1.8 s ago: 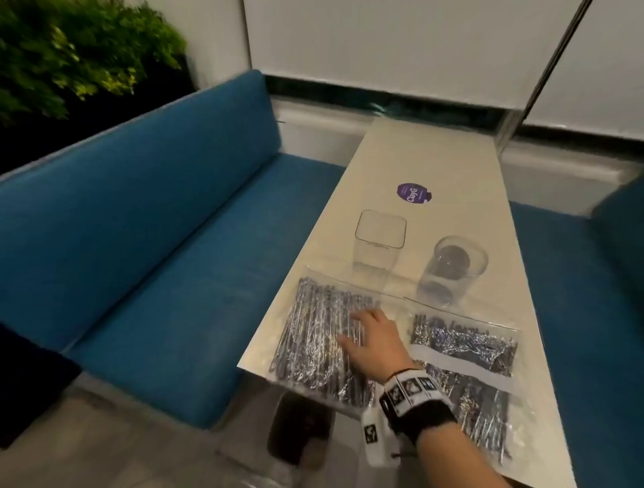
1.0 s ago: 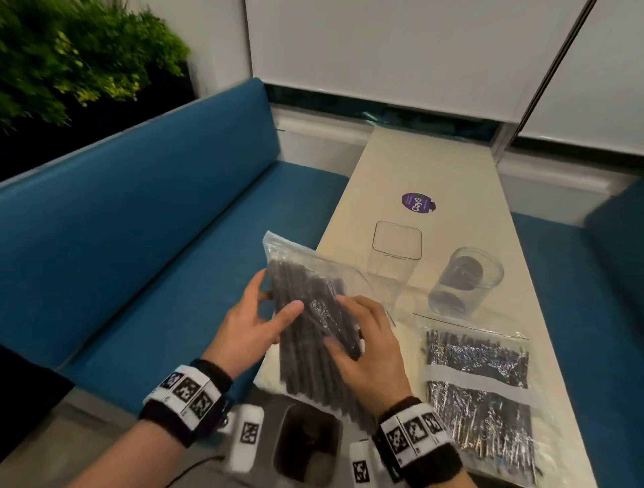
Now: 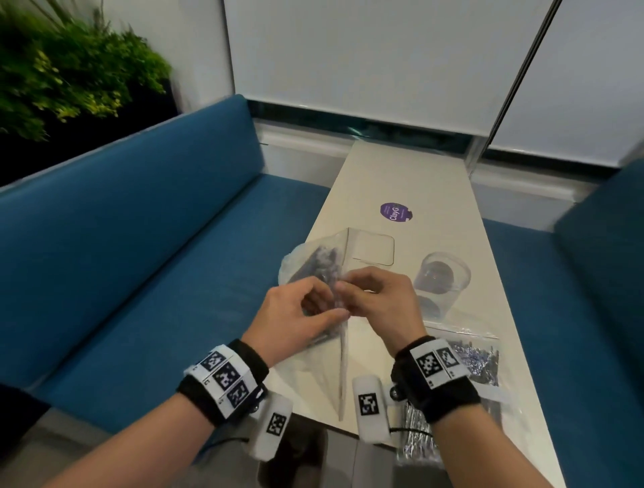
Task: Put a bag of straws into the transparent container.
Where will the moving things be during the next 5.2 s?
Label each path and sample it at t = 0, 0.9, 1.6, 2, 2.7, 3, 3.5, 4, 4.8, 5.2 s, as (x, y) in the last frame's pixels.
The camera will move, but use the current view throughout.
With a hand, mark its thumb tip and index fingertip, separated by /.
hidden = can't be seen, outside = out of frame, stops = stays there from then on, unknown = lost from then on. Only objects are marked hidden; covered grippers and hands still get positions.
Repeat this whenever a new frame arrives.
clear plain zip bag: (320, 297) (324, 337) (323, 338) (322, 344) (323, 334) (326, 334) (311, 329) (319, 333) (319, 332) (327, 327)
bundle of thick wrapped dark straws: (314, 287) (316, 337) (315, 338) (312, 344) (320, 329) (326, 329) (311, 324) (323, 330) (327, 331) (329, 322)
left hand: (345, 313)/(333, 305) (315, 297)/(323, 295) (323, 292)/(322, 296) (329, 308)/(328, 302) (297, 293)/(294, 286) (279, 298)/(289, 280) (288, 276)/(290, 279) (281, 263)/(295, 266) (292, 272)/(293, 285) (291, 304)/(310, 297)
right hand: (336, 288)/(339, 285) (330, 299)/(329, 297) (327, 304)/(331, 308) (331, 303)/(338, 304) (363, 293)/(366, 291) (374, 292)/(368, 271) (373, 315)/(352, 270) (363, 300)/(348, 271) (339, 350)/(354, 274) (365, 351)/(354, 282)

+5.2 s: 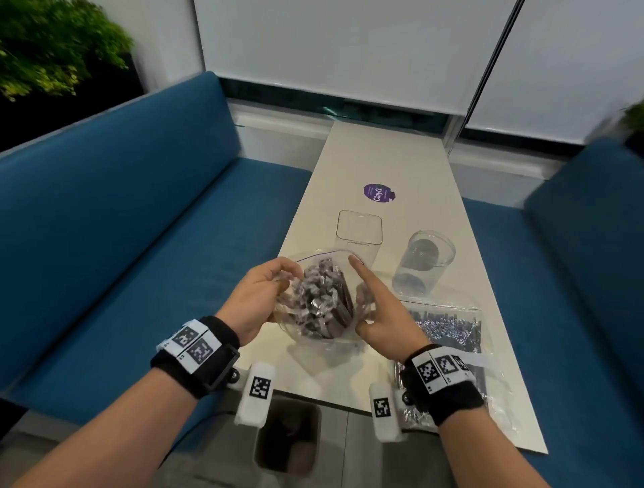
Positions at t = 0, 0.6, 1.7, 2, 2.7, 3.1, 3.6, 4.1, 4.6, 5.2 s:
clear plain zip bag: (322, 307) (319, 318) (330, 318) (321, 338) (323, 312) (364, 298) (369, 293) (415, 112) (368, 140) (366, 171)
bundle of thick wrapped dark straws: (324, 302) (332, 306) (345, 307) (328, 312) (326, 282) (371, 284) (355, 266) (401, 132) (365, 160) (360, 192)
left hand: (285, 287)/(304, 279) (293, 290)/(313, 276) (316, 356)/(310, 263) (316, 346)/(317, 289) (333, 295)/(324, 269) (342, 325)/(317, 219) (358, 267)/(393, 261) (417, 166)/(410, 147) (381, 170)/(377, 159) (383, 188)/(371, 183)
right hand: (360, 328)/(347, 261) (327, 341)/(338, 266) (337, 334)/(357, 286) (318, 351)/(353, 291) (289, 352)/(324, 299) (333, 324)/(344, 311) (354, 304)/(356, 265) (370, 205)/(412, 135) (361, 196)/(381, 158) (354, 219)/(377, 188)

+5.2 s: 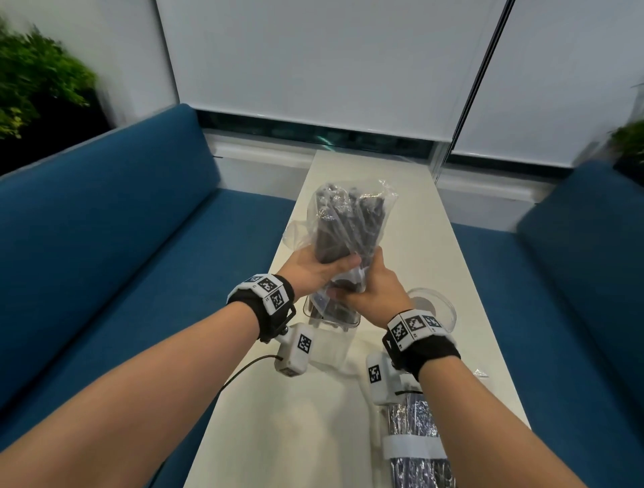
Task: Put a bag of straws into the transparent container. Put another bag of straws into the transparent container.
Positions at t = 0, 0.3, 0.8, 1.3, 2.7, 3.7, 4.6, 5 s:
clear plain zip bag: (344, 233) (340, 237) (346, 271) (359, 225) outside stops
bundle of thick wrapped dark straws: (340, 252) (338, 260) (336, 308) (341, 315) stops
clear zip bag with white stripe: (415, 443) (415, 443) (415, 443) (415, 443) (456, 474) outside (532, 469) outside
bundle of thin wrapped dark straws: (415, 445) (415, 445) (415, 445) (415, 445) (453, 481) outside (518, 478) outside
left hand: (366, 256)/(352, 242) (359, 257)/(348, 242) (344, 265)/(337, 244) (332, 207)/(322, 187) (424, 459)/(430, 439) (505, 443)/(526, 456) (543, 453)/(553, 475) (544, 479)/(521, 435)
right hand: (333, 288)/(360, 247) (342, 267)/(363, 234) (344, 287)/(359, 264) (388, 216)/(389, 219) (473, 465)/(505, 417) outside/(634, 465) (562, 434)/(571, 458) (562, 458)/(585, 465)

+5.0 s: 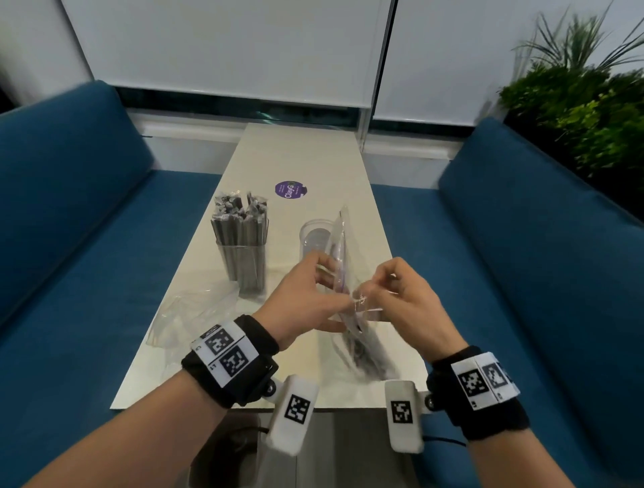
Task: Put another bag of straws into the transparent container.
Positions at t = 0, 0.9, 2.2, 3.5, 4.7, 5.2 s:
clear zip bag with white stripe: (352, 307) (371, 308) (376, 314) (366, 322) (369, 306) (366, 331)
bundle of thin wrapped dark straws: (357, 327) (358, 318) (373, 328) (363, 316) (360, 299) (361, 312)
left hand: (350, 300)/(340, 278) (310, 296)/(336, 252) (357, 341)/(336, 257) (349, 308)/(342, 262) (356, 329)/(337, 263) (370, 328)/(355, 283)
right hand: (363, 286)/(373, 285) (419, 322)/(403, 250) (403, 309)/(404, 261) (357, 350)/(369, 308) (369, 353)/(372, 269) (349, 353)/(360, 298)

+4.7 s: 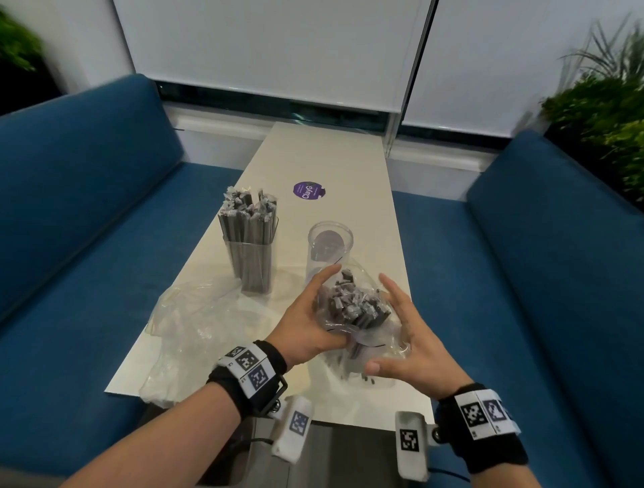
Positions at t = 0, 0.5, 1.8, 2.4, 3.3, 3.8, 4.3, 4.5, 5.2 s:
clear zip bag with white stripe: (360, 322) (360, 348) (375, 276) (400, 154) (346, 200) (340, 203) (339, 211) (345, 195) (395, 134)
bundle of thin wrapped dark straws: (357, 312) (360, 325) (338, 264) (389, 150) (344, 197) (339, 214) (333, 226) (329, 233) (329, 233)
left hand: (352, 342)/(340, 271) (368, 343)/(357, 294) (361, 307)/(399, 293) (390, 186)/(378, 157) (342, 223)/(329, 201) (342, 211)/(336, 199) (331, 200)/(332, 183) (330, 187)/(331, 178) (359, 179)/(337, 118)
right hand: (361, 372)/(375, 281) (344, 366)/(363, 310) (369, 332)/(366, 311) (344, 174)/(361, 156) (325, 205)/(330, 220) (338, 202)/(347, 191) (343, 204)/(346, 202) (361, 179)/(360, 181) (406, 141)/(410, 134)

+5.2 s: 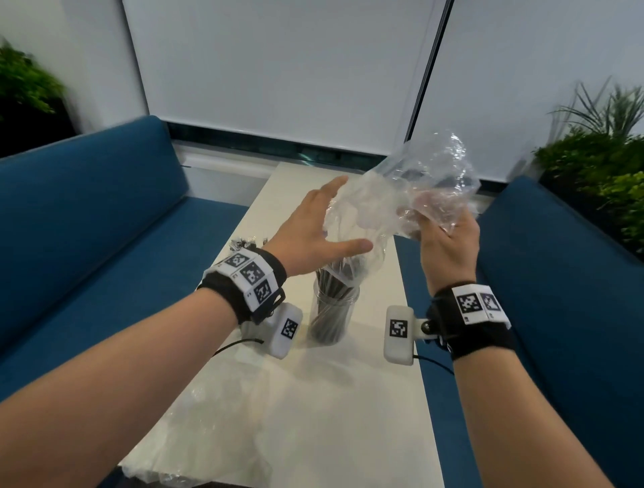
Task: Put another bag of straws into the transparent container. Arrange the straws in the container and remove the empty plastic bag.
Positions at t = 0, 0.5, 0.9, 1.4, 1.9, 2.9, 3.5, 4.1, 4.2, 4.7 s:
clear zip bag with white stripe: (402, 196) (395, 329) (343, 410) (327, 399) stops
bundle of thin wrapped dark straws: (335, 294) (335, 294) (335, 294) (335, 294) (341, 280) (345, 280) (343, 290) (346, 289) (346, 287) (332, 287)
left hand: (368, 241)/(346, 180) (325, 316)/(340, 303) (317, 428)/(320, 398) (327, 332)/(323, 294) (338, 303)/(318, 241) (343, 268)/(340, 261) (344, 296)/(347, 264) (350, 278)/(344, 263) (352, 276)/(342, 258) (302, 243)/(304, 234)
right hand: (414, 204)/(418, 197) (405, 360)/(442, 328) (365, 482)/(372, 434) (385, 340)/(404, 294) (343, 304)/(360, 238) (356, 258)/(355, 253) (359, 291)/(352, 260) (350, 286)/(350, 267) (353, 281)/(355, 265) (349, 289)/(345, 269)

